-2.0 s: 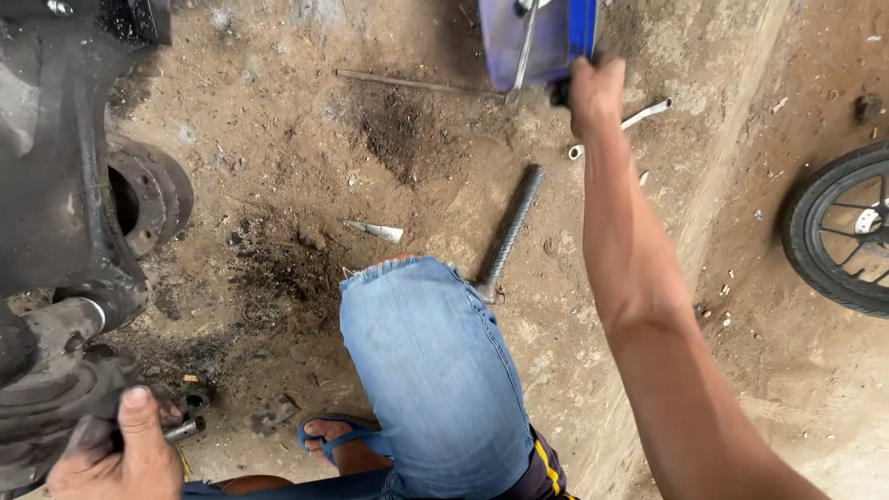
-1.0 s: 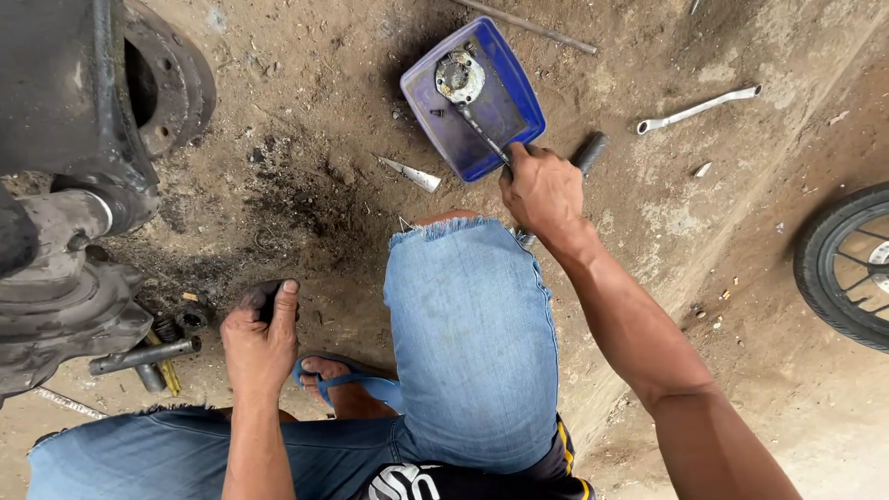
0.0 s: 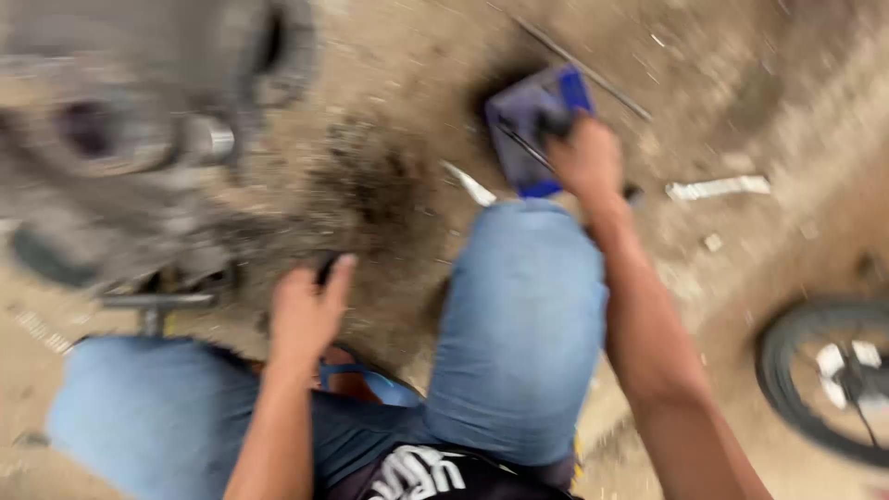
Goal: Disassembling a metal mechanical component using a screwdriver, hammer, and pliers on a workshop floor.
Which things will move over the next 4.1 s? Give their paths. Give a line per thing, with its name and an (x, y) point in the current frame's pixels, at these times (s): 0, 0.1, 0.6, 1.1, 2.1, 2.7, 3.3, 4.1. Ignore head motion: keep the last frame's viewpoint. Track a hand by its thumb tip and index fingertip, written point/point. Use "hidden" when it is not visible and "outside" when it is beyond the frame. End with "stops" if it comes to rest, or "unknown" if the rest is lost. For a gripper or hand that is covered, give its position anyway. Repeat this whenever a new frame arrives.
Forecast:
round metal cover plate: hidden hidden (613, 117) (206, 81) (194, 92) (175, 89) (204, 93) (224, 91)
left hand: (349, 261)/(349, 264) (354, 247)/(347, 259) (313, 270)/(322, 276) (81, 214)/(103, 140) (47, 309)/outside (60, 308)/(19, 286) (44, 306)/(12, 284) (30, 300)/(6, 276)
right hand: (553, 138)/(568, 137) (584, 145)/(608, 170) (638, 104)/(650, 104) (218, 80)/(210, 33) (165, 183)/(39, 66) (120, 178)/outside (120, 178)/outside (113, 179)/outside

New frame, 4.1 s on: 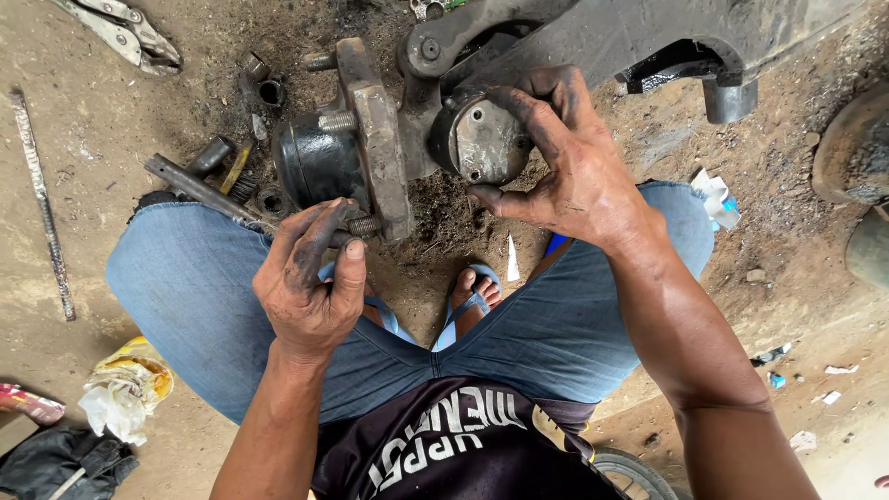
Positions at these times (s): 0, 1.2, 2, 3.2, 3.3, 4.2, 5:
round metal cover plate: (492, 140) (382, 114) (499, 129) (497, 139) (496, 139) (464, 138) (464, 138)
left hand: (354, 242)/(341, 211) (239, 133)/(201, 142) (491, 210)/(463, 112) (490, 206)/(456, 108) (489, 204)/(455, 112) (514, 205)/(465, 121) (483, 189)/(440, 109)
right hand: (470, 195)/(497, 91) (584, 255)/(578, 243) (505, 134)/(493, 116) (470, 130)/(470, 118) (472, 127)/(503, 134) (758, 104)/(764, 148) (585, 251)/(583, 255)

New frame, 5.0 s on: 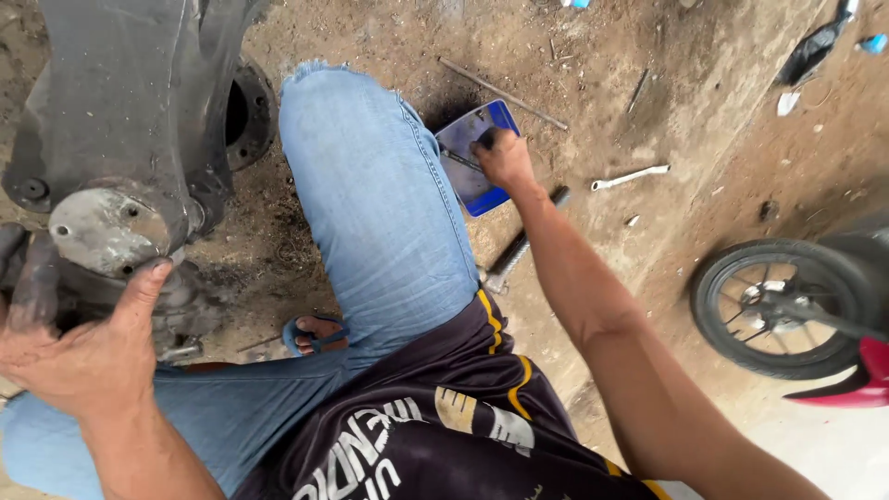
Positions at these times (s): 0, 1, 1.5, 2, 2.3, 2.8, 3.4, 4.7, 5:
small dark bolt: hidden hidden hidden hidden hidden hidden hidden (35, 435) outside
right hand: (473, 146)/(478, 150) outside unknown

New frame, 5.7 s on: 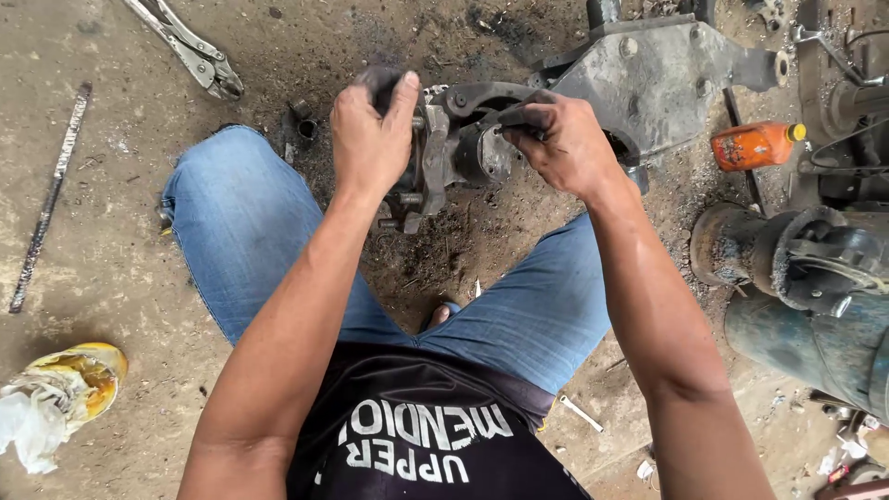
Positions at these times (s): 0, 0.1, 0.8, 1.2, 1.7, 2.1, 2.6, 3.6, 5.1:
left hand: (411, 76)/(409, 100) (408, 80)/(402, 111) (381, 81)/(389, 105) (407, 99)/(407, 112) (507, 190)/(480, 108) (503, 186)/(476, 116) (505, 185)/(477, 118) (504, 189)/(474, 114) (506, 186)/(468, 112)
right hand: (509, 135)/(498, 122) (509, 136)/(495, 122) (496, 131)/(512, 131) (493, 119)/(522, 133) (501, 134)/(512, 129) (505, 137)/(505, 126) (491, 126)/(519, 137) (491, 126)/(525, 139) (490, 131)/(516, 140)

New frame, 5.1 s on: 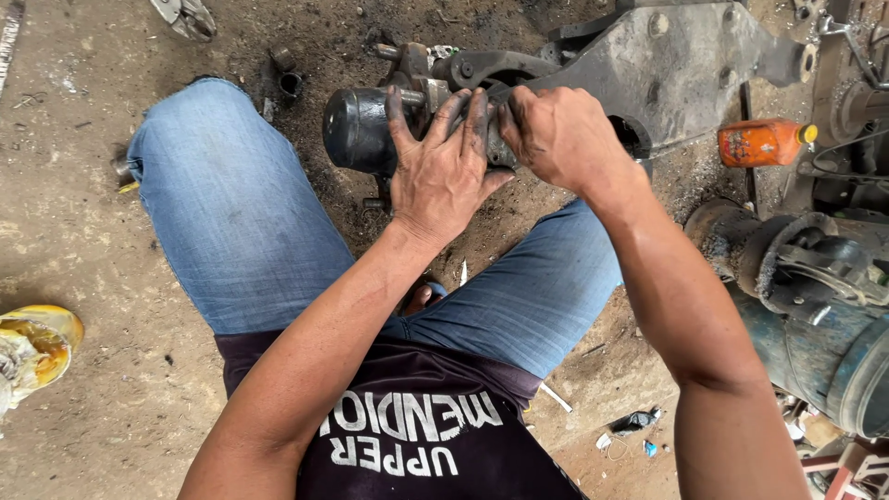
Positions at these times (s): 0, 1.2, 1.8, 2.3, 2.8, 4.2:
right hand: (499, 113)/(527, 126) (499, 102)/(537, 137) (508, 133)/(528, 118) (501, 111)/(541, 143) (501, 129)/(530, 111) (506, 120)/(537, 128)

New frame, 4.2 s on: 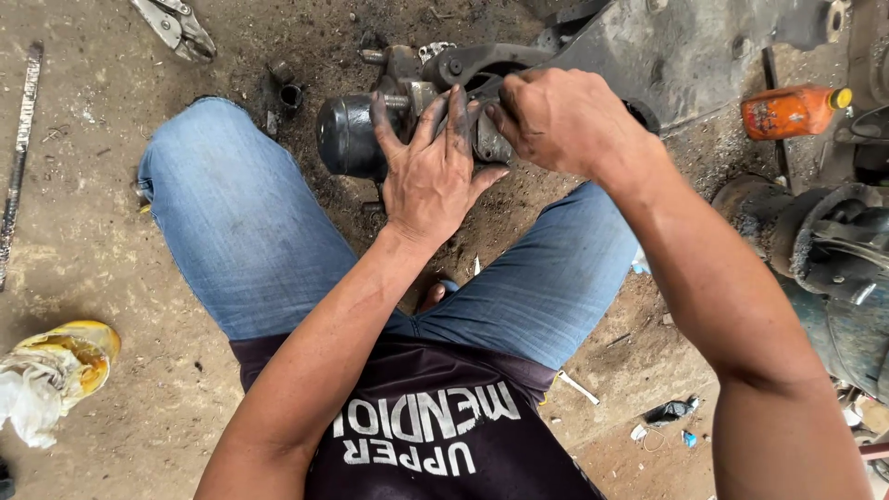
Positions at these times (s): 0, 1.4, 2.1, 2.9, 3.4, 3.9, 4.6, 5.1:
round metal cover plate: (489, 136) (493, 129) (493, 129) (493, 129) (493, 129) (493, 129) (496, 120) (495, 114)
small dark bolt: hidden hidden hidden hidden hidden hidden (503, 143) (478, 146)
left hand: (506, 169)/(470, 95) (517, 175)/(482, 103) (525, 184)/(484, 110) (529, 181)/(492, 111) (531, 179)/(494, 110) (511, 166)/(483, 90) (499, 158)/(470, 82) (488, 166)/(464, 79)
right hand: (493, 113)/(526, 119) (734, 196)/(747, 213) (546, 286)/(544, 283) (547, 264)/(545, 278) (534, 271)/(546, 269) (564, 270)/(565, 268) (513, 148)/(512, 134) (490, 148)/(483, 143)

